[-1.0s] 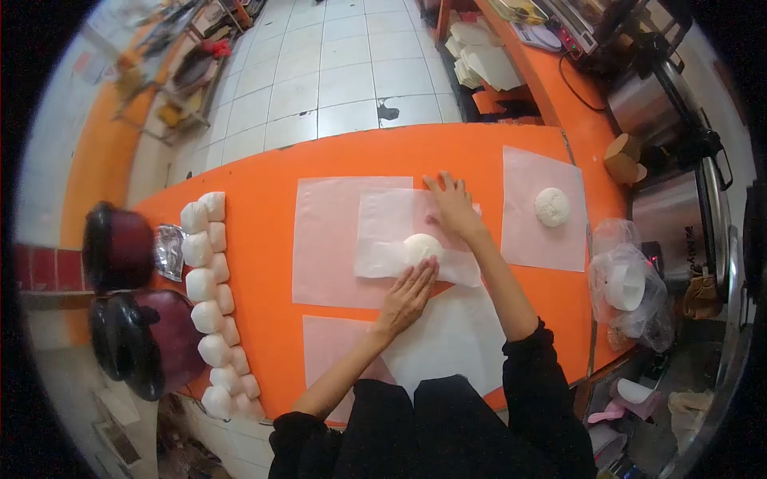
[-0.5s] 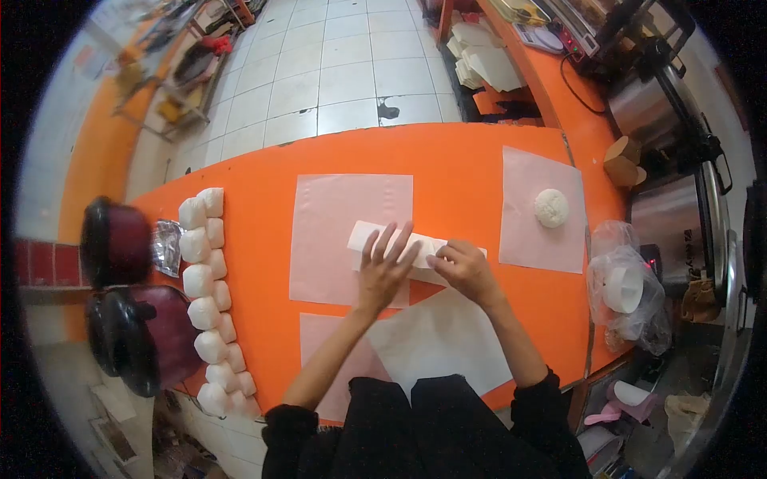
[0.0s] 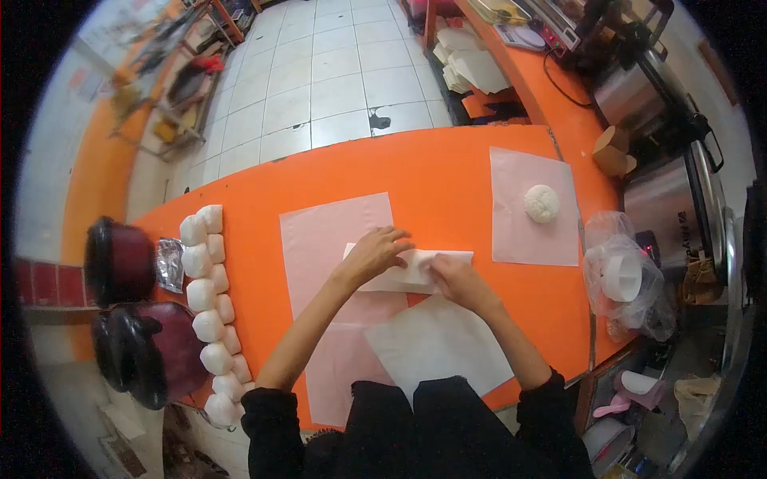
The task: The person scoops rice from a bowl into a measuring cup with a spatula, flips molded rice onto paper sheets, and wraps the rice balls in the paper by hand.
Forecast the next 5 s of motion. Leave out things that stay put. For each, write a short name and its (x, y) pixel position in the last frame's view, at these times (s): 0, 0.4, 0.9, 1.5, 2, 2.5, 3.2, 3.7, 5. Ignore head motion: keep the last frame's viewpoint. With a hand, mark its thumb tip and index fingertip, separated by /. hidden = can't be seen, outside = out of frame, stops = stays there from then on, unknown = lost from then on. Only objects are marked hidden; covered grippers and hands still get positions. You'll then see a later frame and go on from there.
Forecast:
rice ball with paper wrapper: (411, 269) (411, 270) (410, 278) (409, 284) (420, 288) (425, 316) (338, 356) (244, 352) (213, 369)
translucent paper sheet: (333, 251) (333, 251) (333, 251) (342, 255) (360, 286) (343, 278) stops
left hand: (408, 258)/(411, 246) (385, 266)/(386, 260) (380, 284)/(387, 271) (392, 286)/(403, 267) (391, 309)/(398, 283) (396, 333)/(397, 325) (275, 381)/(313, 360) (217, 373)/(229, 367) (341, 408)/(320, 390)
right hand: (427, 278)/(426, 265) (438, 269)/(440, 262) (439, 297)/(440, 290) (430, 282)/(428, 269) (443, 275)/(445, 272) (435, 305)/(429, 305) (337, 359)/(347, 350) (212, 377)/(224, 357) (530, 263)/(532, 250)

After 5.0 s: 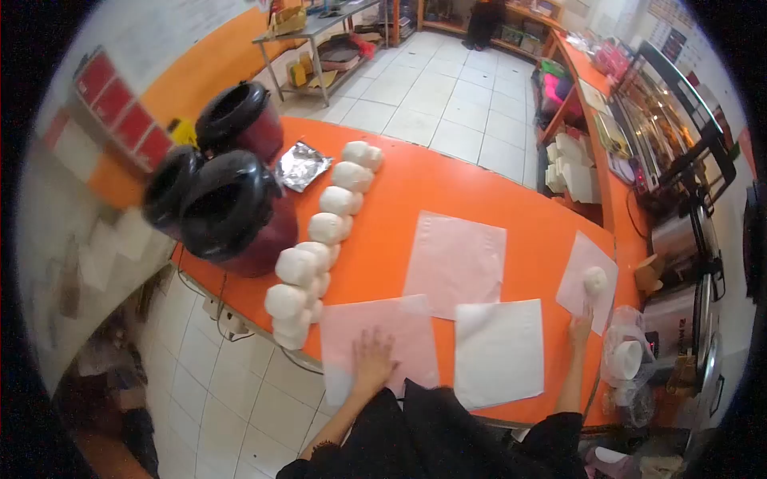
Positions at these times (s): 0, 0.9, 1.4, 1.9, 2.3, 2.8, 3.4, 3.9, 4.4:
rice ball with paper wrapper: (593, 281) (566, 309) (563, 314) (564, 312) (567, 308) (564, 317) (557, 318) (561, 328) (549, 326)
left hand: (397, 361)/(391, 336) (546, 321)/(550, 319) (563, 288)/(555, 293) (573, 327)/(586, 319) (576, 322)/(592, 310) (561, 308)/(564, 305) (565, 310)/(567, 301) (559, 332)/(566, 322) (560, 319)/(567, 310)
right hand: (578, 311)/(582, 302) (570, 360)/(576, 352) (598, 324)/(595, 327) (590, 295)/(600, 285) (595, 298)/(597, 295) (587, 326)/(589, 323) (586, 315)/(587, 310) (584, 343)/(588, 336) (574, 325)/(577, 319)

